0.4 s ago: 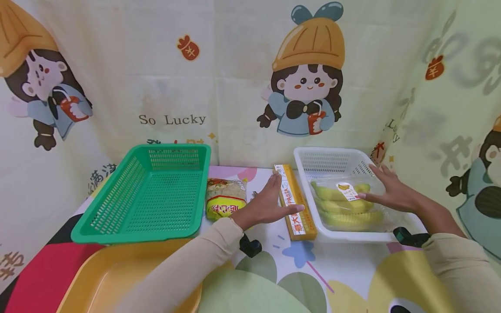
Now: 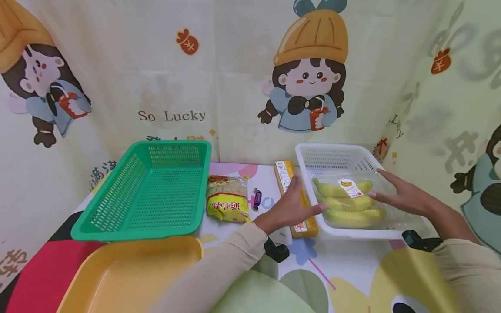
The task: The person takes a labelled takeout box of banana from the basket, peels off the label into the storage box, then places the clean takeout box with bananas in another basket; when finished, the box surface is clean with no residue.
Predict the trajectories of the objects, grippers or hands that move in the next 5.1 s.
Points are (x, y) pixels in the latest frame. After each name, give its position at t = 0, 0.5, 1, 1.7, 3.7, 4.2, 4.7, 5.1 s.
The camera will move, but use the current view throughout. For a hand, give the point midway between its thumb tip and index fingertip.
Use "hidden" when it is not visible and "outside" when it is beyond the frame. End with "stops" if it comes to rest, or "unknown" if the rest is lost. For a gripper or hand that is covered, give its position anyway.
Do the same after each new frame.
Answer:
clear plastic box of bananas: (354, 203) (354, 203) (357, 202) (361, 198) (361, 188) (351, 185) (336, 188) (326, 191)
white banana label sticker: (350, 188) (350, 188) (350, 188) (348, 187) (358, 172) (350, 169) (332, 172) (320, 176)
left hand: (317, 186) (325, 198) (327, 205) (328, 206) (333, 188) (321, 185) (303, 188) (290, 192)
right hand: (376, 182) (385, 182) (385, 182) (401, 179) unknown

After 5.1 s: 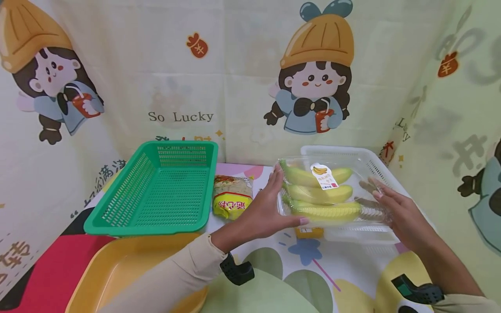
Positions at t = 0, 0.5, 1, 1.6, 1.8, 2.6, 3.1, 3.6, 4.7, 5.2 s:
clear plastic box of bananas: (330, 191) (312, 197) (293, 206) (277, 222) (274, 228) (264, 245) (266, 248) (268, 249) stops
white banana label sticker: (324, 177) (309, 181) (290, 190) (272, 205) (269, 211) (260, 228) (262, 233) stops
left hand: (294, 191) (276, 199) (254, 208) (237, 229) (233, 234) (226, 247) (229, 256) (233, 258) (237, 256) (238, 255)
right hand: (376, 187) (361, 192) (346, 203) (329, 216) (324, 221) (309, 237) (310, 241) (313, 236) (286, 225) (268, 222)

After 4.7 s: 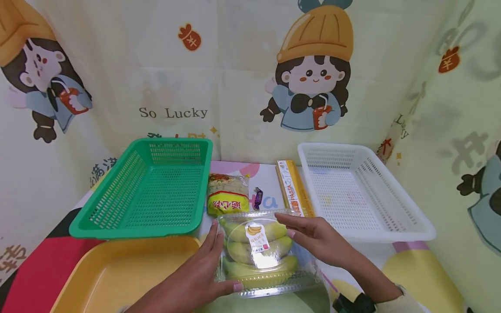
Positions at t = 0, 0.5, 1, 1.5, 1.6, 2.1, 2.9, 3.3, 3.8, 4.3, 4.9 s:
right hand: (282, 227) (264, 224) (255, 227) (254, 231) (254, 231) (256, 230) (251, 230) (252, 228) (254, 229) (263, 221) (262, 230)

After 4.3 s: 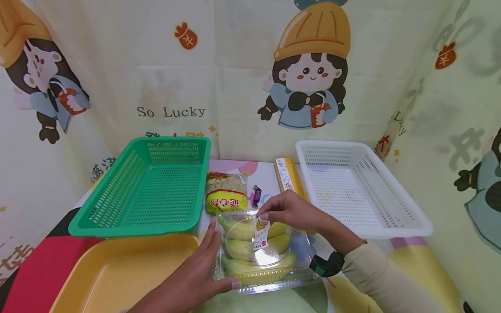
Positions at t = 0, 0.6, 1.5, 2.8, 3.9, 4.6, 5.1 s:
white banana label sticker: (261, 233) (261, 232) (199, 273) (135, 288) (155, 291) stops
right hand: (261, 219) (259, 227) (201, 263) (141, 281) (159, 264) (209, 245) (251, 239)

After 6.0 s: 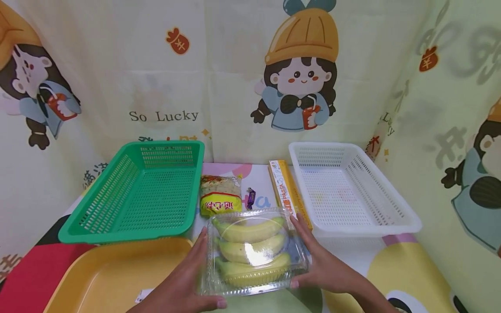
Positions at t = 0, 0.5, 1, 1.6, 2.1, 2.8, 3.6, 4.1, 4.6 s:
clear plastic box of bananas: (254, 251) (254, 250) (250, 235) (234, 205) (201, 194) (156, 194) (137, 195) (139, 200) hidden
left hand: (215, 265) (218, 261) (212, 246) (191, 213) (151, 199) (108, 195) (88, 195) (91, 201) unknown
right hand: (292, 250) (292, 246) (291, 234) (275, 206) (238, 190) (189, 186) (174, 184) (170, 193) unknown

